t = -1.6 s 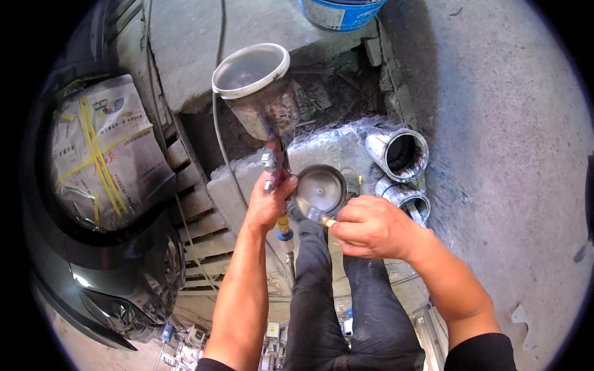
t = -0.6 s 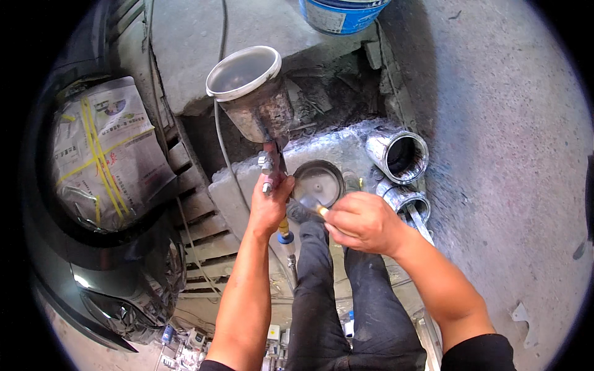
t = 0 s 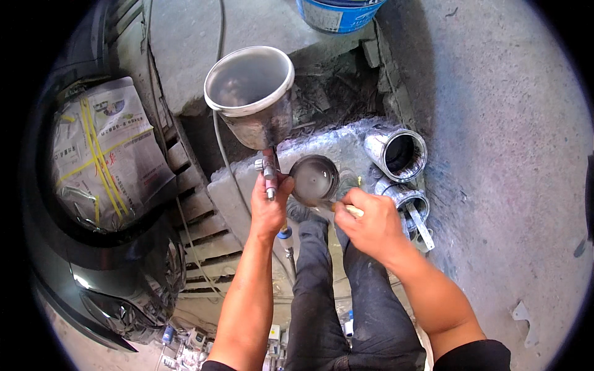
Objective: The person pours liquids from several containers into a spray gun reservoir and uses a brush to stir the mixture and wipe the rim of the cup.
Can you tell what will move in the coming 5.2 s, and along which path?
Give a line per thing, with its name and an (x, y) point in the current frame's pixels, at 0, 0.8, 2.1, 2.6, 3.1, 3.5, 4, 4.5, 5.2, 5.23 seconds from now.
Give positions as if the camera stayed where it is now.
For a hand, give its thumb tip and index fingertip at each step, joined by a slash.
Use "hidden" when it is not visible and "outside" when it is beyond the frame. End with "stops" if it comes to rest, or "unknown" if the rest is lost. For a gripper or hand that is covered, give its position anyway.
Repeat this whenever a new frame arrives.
paint spray gun with cup: (262, 132) (266, 128) (260, 129) (235, 129) (237, 150) (256, 175) (260, 154) (270, 129) (266, 164) (266, 167)
round black cup lid: (314, 180) (314, 177) (308, 167) (295, 167) (302, 188) (364, 203) (415, 167) (411, 173) (423, 171) (418, 169)
small wooden-handled paintbrush: (340, 206) (344, 172) (351, 187) (380, 111) (333, 184) (385, 219) (431, 168) (427, 175) (439, 178) (436, 173)
left hand: (290, 180)/(284, 181) (292, 177)/(285, 178) (286, 173)/(280, 175) (269, 170)/(266, 175) (271, 192)/(269, 193) (280, 211)/(276, 212) (281, 189)/(272, 184) (282, 166)/(273, 162) (279, 201)/(274, 198) (277, 206)/(273, 201)
right hand: (340, 202)/(348, 200) (343, 176)/(349, 175) (364, 181)/(362, 182) (387, 116)/(383, 114) (329, 203)/(331, 190) (380, 220)/(385, 212) (410, 181)/(419, 173) (407, 190)/(415, 181) (415, 185)/(426, 179) (415, 184)/(427, 178)

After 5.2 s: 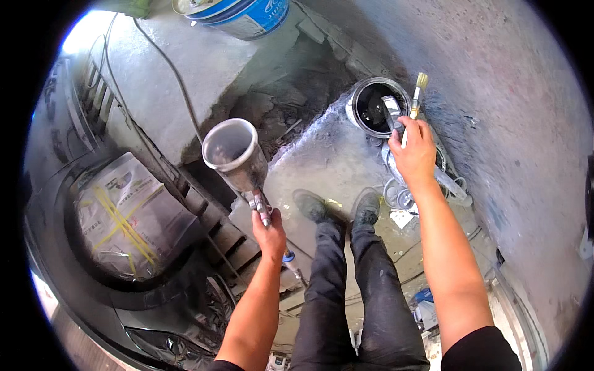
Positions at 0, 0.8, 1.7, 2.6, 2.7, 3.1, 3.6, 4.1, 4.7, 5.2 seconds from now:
paint spray gun with cup: (249, 178) (264, 214) (264, 212) (242, 170) (243, 166) (250, 158) (249, 154) (257, 146) (260, 143) (260, 140)
round black cup lid: (392, 111) (299, 148) (298, 158) (303, 177) (302, 174) (310, 169) (307, 169) (313, 167) (318, 170) (319, 169)
small wooden-handled paintbrush: (415, 107) (334, 131) (331, 141) (387, 168) (398, 164) (327, 200) (344, 192) (331, 162) (358, 170) (344, 168)
left hand: (273, 210)/(268, 208) (281, 259)/(276, 253) (290, 249)/(283, 246) (281, 196)/(279, 195) (282, 193)/(280, 193) (288, 186)/(285, 185) (286, 184)/(283, 187) (291, 181)/(287, 182) (293, 182)/(290, 183) (297, 181)/(292, 178)
right hand: (399, 130)/(407, 117) (323, 155)/(327, 140) (323, 164)/(326, 150) (402, 172)/(395, 161) (426, 171)/(411, 156) (332, 205)/(332, 196) (349, 207)/(345, 194) (331, 173)/(329, 165) (357, 169)/(354, 168) (340, 171)/(339, 168)

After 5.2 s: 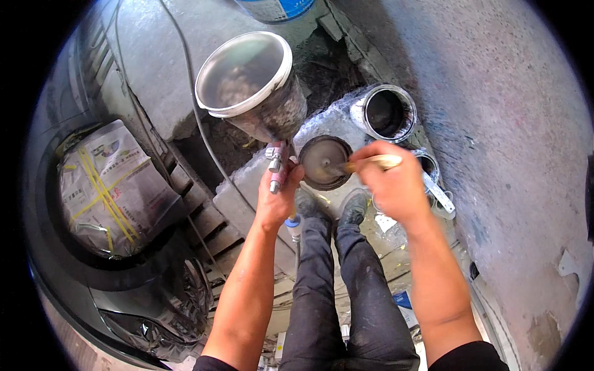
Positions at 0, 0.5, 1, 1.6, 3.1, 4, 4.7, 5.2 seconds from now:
paint spray gun with cup: (271, 124) (275, 117) (272, 125) (258, 143) (255, 141) (267, 138) (270, 140) (269, 146)
round black cup lid: (326, 162) (324, 170) (323, 186) (313, 179) (313, 173) (315, 175) stops
small wooden-handled paintbrush: (360, 165) (338, 185) (329, 220) (342, 205) (338, 195) (335, 176) (338, 174) (347, 188)
left hand: (302, 171)/(296, 168) (301, 167)/(297, 172) (297, 175)/(295, 184) (288, 180)/(285, 184) (288, 178)/(283, 177) (293, 180)/(287, 175) stops
right hand: (356, 167)/(354, 165) (339, 194)/(336, 179) (345, 238)/(336, 230) (345, 204)/(347, 201) (340, 197)/(341, 193) (334, 184)/(337, 172) (342, 187)/(342, 175) (350, 191)/(347, 184)

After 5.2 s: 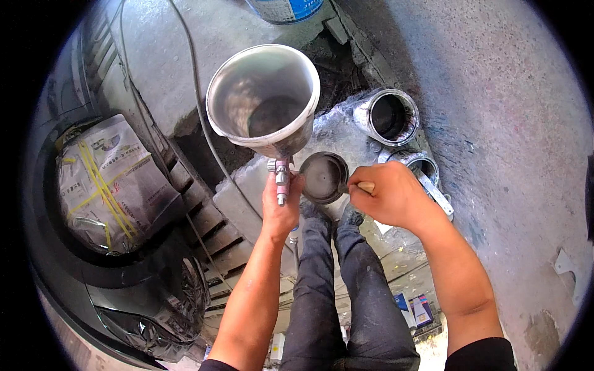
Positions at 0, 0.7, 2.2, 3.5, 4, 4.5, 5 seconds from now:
paint spray gun with cup: (277, 144) (279, 133) (253, 130) (225, 141) (288, 171) (272, 170) (242, 129)
round black cup lid: (323, 177) (328, 174) (314, 178) (294, 169) (364, 184) (416, 120) (408, 130)
small wooden-handled paintbrush: (355, 186) (359, 166) (342, 199) (338, 177) (391, 203) (429, 121) (423, 127)
left hand: (300, 179)/(294, 175) (303, 178)/(298, 177) (287, 178)/(281, 178) (264, 179)/(261, 179) (311, 202)/(310, 202) (296, 199)/(292, 198) (265, 166)/(257, 165)
right hand: (359, 190)/(355, 183) (358, 173)/(359, 165) (346, 204)/(339, 194) (336, 187)/(335, 177) (379, 202)/(386, 192) (412, 137)/(418, 125) (408, 149)/(413, 136)

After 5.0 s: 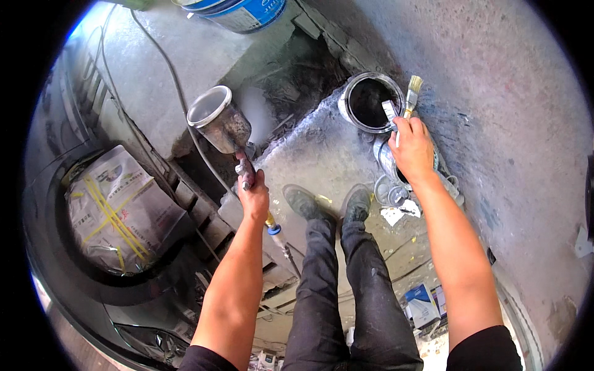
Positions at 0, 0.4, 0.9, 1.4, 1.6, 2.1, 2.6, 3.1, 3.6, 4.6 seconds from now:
paint spray gun with cup: (234, 141) (242, 148) (217, 187) (217, 201) (223, 200) (239, 153) (245, 153) (245, 140) (182, 124) (130, 99)
round black cup lid: (390, 114) (389, 114) (326, 34) outside stops
small wooden-handled paintbrush: (408, 109) (405, 111) (374, 34) outside outside (164, 84) (170, 99) (184, 33) (256, 12) (276, 14)
left hand: (260, 172)/(254, 172) (264, 178)/(256, 177) (245, 204)/(244, 211) (234, 198)/(236, 202) (240, 198)/(240, 199) (248, 177)/(241, 179) (252, 179)/(246, 181) (252, 168)/(249, 172) (214, 140)/(218, 153) (183, 116)/(192, 121)
right hand: (397, 134)/(399, 120) (398, 135)/(399, 120) (354, 51)/(363, 40) outside outside (173, 81)/(171, 61) (183, 97)/(181, 88) (195, 6)/(207, 3) outside (310, 2)/(304, 7)

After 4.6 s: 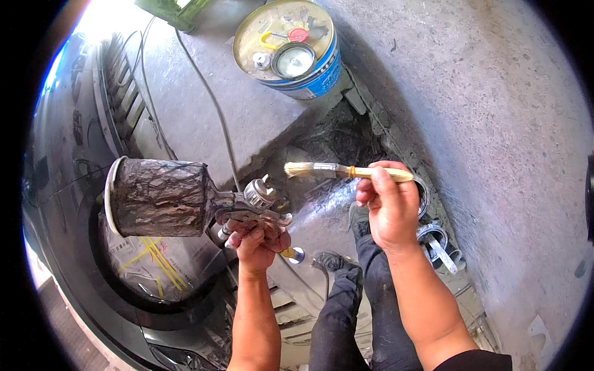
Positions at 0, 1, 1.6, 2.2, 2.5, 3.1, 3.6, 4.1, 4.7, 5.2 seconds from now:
paint spray gun with cup: (200, 201) (191, 209) (200, 211) (205, 208) (207, 205) (198, 211) (189, 218) (190, 223) (198, 220) (210, 218)
small wooden-handled paintbrush: (349, 172) (316, 170) (329, 166) (335, 166) (319, 183) (333, 172) (322, 170) (304, 192) (340, 178) (348, 185)
left hand: (258, 232)/(265, 235) (248, 246)/(266, 248) (252, 250)/(274, 236) (257, 240)/(266, 245) (257, 234)/(266, 243) (255, 240)/(265, 244) (244, 255)/(261, 231) (244, 258)/(259, 259) (247, 255)/(262, 241) (260, 254)/(263, 256)
right hand: (380, 171)/(372, 167) (335, 132)/(334, 144) (345, 129)/(342, 142) (364, 154)/(360, 158) (353, 175)/(348, 176) (357, 167)/(352, 168) (337, 145)/(339, 158) (311, 152)/(316, 164) (363, 165)/(358, 167) (370, 177)/(366, 178)

